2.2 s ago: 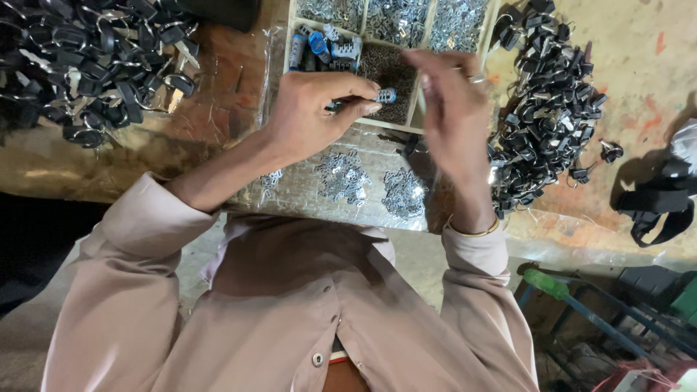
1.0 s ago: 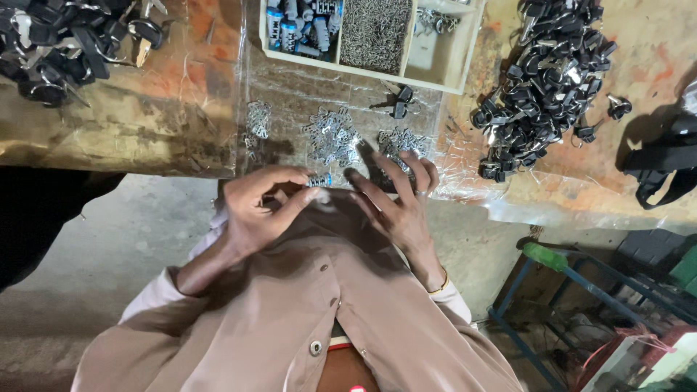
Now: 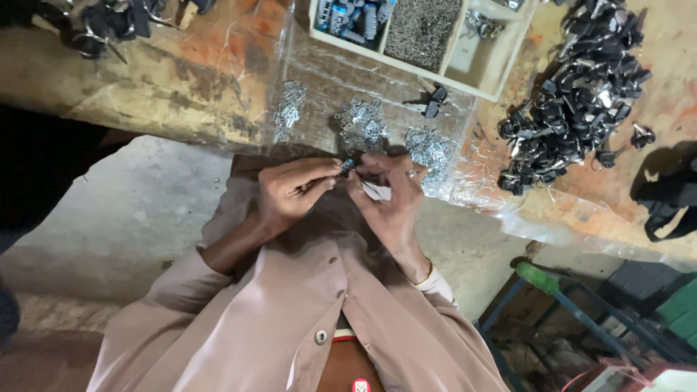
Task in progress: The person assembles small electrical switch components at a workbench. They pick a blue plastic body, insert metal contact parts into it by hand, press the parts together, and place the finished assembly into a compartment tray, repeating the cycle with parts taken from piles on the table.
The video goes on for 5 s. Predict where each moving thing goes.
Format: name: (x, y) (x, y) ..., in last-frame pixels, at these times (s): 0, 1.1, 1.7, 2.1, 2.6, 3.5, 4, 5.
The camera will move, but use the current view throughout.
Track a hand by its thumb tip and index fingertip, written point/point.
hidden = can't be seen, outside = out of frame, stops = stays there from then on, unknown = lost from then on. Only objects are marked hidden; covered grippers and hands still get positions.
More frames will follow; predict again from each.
blue-capped lock cylinder: (345, 166) (342, 167) (347, 170) (321, 161) (333, 168) (341, 173) (340, 175) (350, 178)
left hand: (332, 178)/(334, 164) (334, 180)/(330, 164) (333, 180)/(333, 167) (315, 173)/(309, 159) (327, 178)/(321, 165) (331, 182)/(328, 168) (332, 186)/(328, 174) (344, 186)/(340, 173)
right hand: (354, 178)/(367, 161) (368, 174)/(365, 160) (352, 182)/(368, 166) (340, 184)/(351, 157) (360, 172)/(360, 167) (349, 184)/(355, 172) (383, 183)/(401, 164) (382, 199)/(382, 193)

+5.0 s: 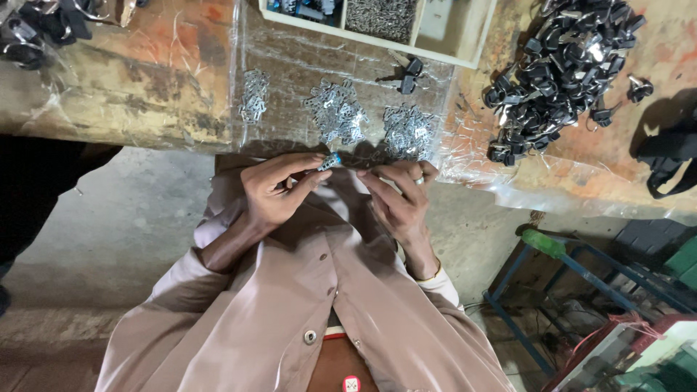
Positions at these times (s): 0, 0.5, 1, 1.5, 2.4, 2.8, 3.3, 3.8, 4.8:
blue-capped lock cylinder: (329, 162) (331, 162) (330, 162) (329, 160) (244, 146) (292, 150) (317, 151) (318, 149) (331, 158)
black-headed keys on a ring: (408, 77) (408, 77) (408, 77) (408, 77) (408, 77) (408, 77) (408, 77) (408, 77) (423, 92)
left hand: (323, 172)/(317, 158) (323, 172)/(319, 159) (322, 174)/(316, 161) (322, 170)/(318, 156) (246, 160)/(230, 151) (288, 164)/(278, 149) (312, 164)/(303, 147) (305, 164)/(304, 149) (329, 167)/(328, 150)
right hand: (366, 182)/(364, 175) (338, 172)/(353, 165) (364, 174)/(375, 162) (344, 173)/(337, 161) (275, 163)/(262, 126) (320, 160)/(324, 147) (330, 160)/(332, 146) (324, 164)/(331, 136) (428, 97)/(443, 94)

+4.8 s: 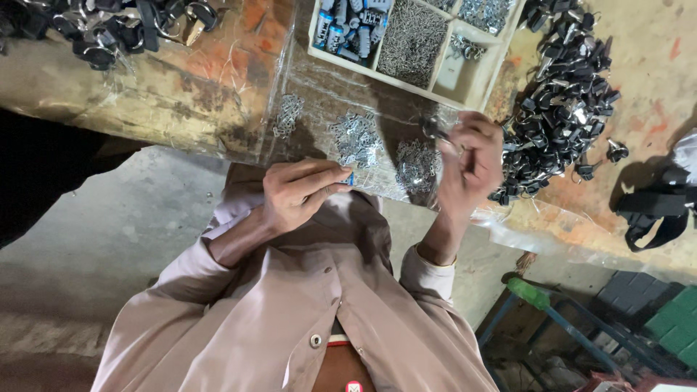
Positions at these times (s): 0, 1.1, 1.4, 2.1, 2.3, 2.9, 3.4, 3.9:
black-headed keys on a ring: (436, 130) (505, 119) hidden hidden hidden hidden hidden hidden
black-headed keys on a ring: hidden hidden hidden (541, 191) (513, 164) (416, 107) (404, 106) (404, 106)
blue-capped lock cylinder: hidden hidden hidden hidden hidden hidden (369, 43) (390, 35)
left hand: (343, 187)/(347, 171) (350, 204)/(345, 181) (351, 202)/(347, 182) (357, 76)/(352, 58) (366, 42)/(362, 15) (365, 45)/(361, 33) (363, 49)/(371, 28) (380, 45)/(387, 24)
right hand: (438, 134)/(452, 133) (504, 121)/(515, 115) (538, 130)/(564, 116) (542, 167)/(550, 160) (512, 151)/(517, 138) (428, 117)/(437, 110) (386, 70)/(393, 60) (419, 44)/(421, 41)

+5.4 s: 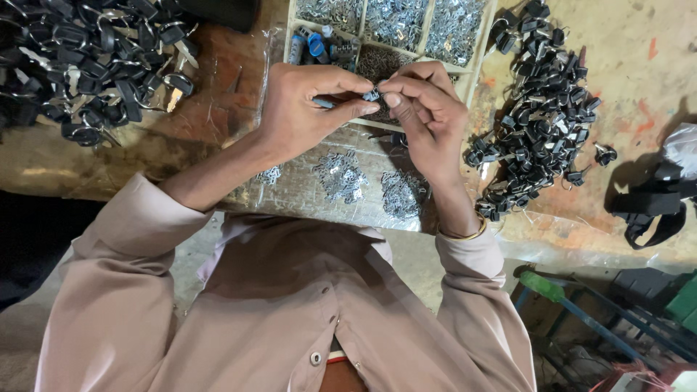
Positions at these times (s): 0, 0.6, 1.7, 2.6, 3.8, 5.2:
right hand: (389, 98)/(385, 84) (385, 103)/(382, 93) (395, 102)/(400, 90) (395, 91)/(396, 75) (388, 98)/(385, 86) (395, 95)/(390, 85)

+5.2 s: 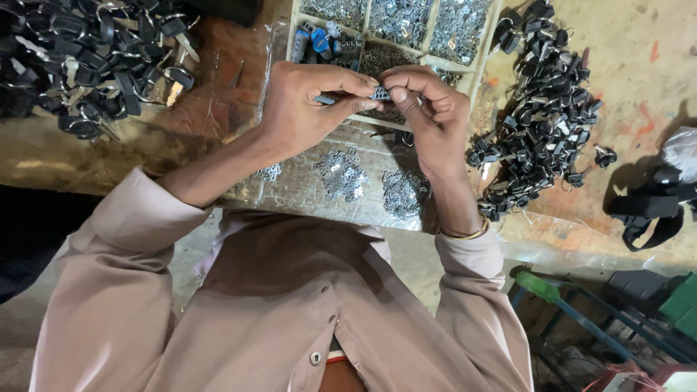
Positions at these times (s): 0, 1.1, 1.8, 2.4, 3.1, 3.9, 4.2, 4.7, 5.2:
blue-capped lock cylinder: (380, 94) (368, 86) (330, 217) (334, 215) (334, 217) (334, 216) (335, 215) (336, 214) (274, 206)
left hand: (368, 100)/(367, 84) (358, 96)/(349, 79) (324, 225)/(322, 210) (324, 225)/(325, 214) (328, 227)/(324, 213) (327, 225)/(323, 213) (329, 224)/(325, 211) (328, 224)/(327, 212) (271, 217)/(260, 207)
right hand: (394, 93)/(389, 83) (365, 214)/(382, 198) (361, 237)/(365, 233) (343, 225)/(356, 214) (366, 231)/(385, 207) (368, 237)/(371, 234) (361, 224)/(359, 219) (344, 222)/(354, 217) (296, 195)/(291, 169)

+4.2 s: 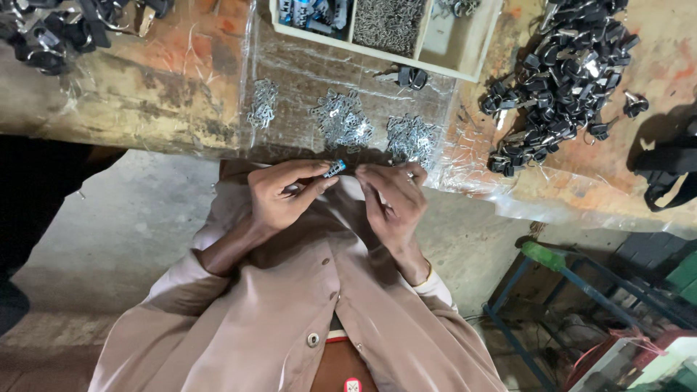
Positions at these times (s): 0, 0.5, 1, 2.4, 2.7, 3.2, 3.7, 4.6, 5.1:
blue-capped lock cylinder: (334, 169) (336, 168) (267, 158) (297, 162) (310, 164) (311, 164) (311, 162) (331, 167) (340, 175)
left hand: (328, 179)/(323, 164) (327, 180)/(325, 165) (264, 169)/(252, 158) (295, 175)/(287, 159) (305, 177)/(298, 161) (307, 176)/(301, 162) (302, 177)/(300, 167) (324, 179)/(320, 164) (332, 185)/(329, 175)
right hand: (362, 178)/(360, 171) (344, 176)/(354, 169) (291, 145)/(284, 114) (327, 178)/(331, 174) (334, 170)/(334, 163) (323, 171)/(322, 164) (315, 180)/(315, 167) (340, 179)/(350, 168) (376, 165)/(385, 148)

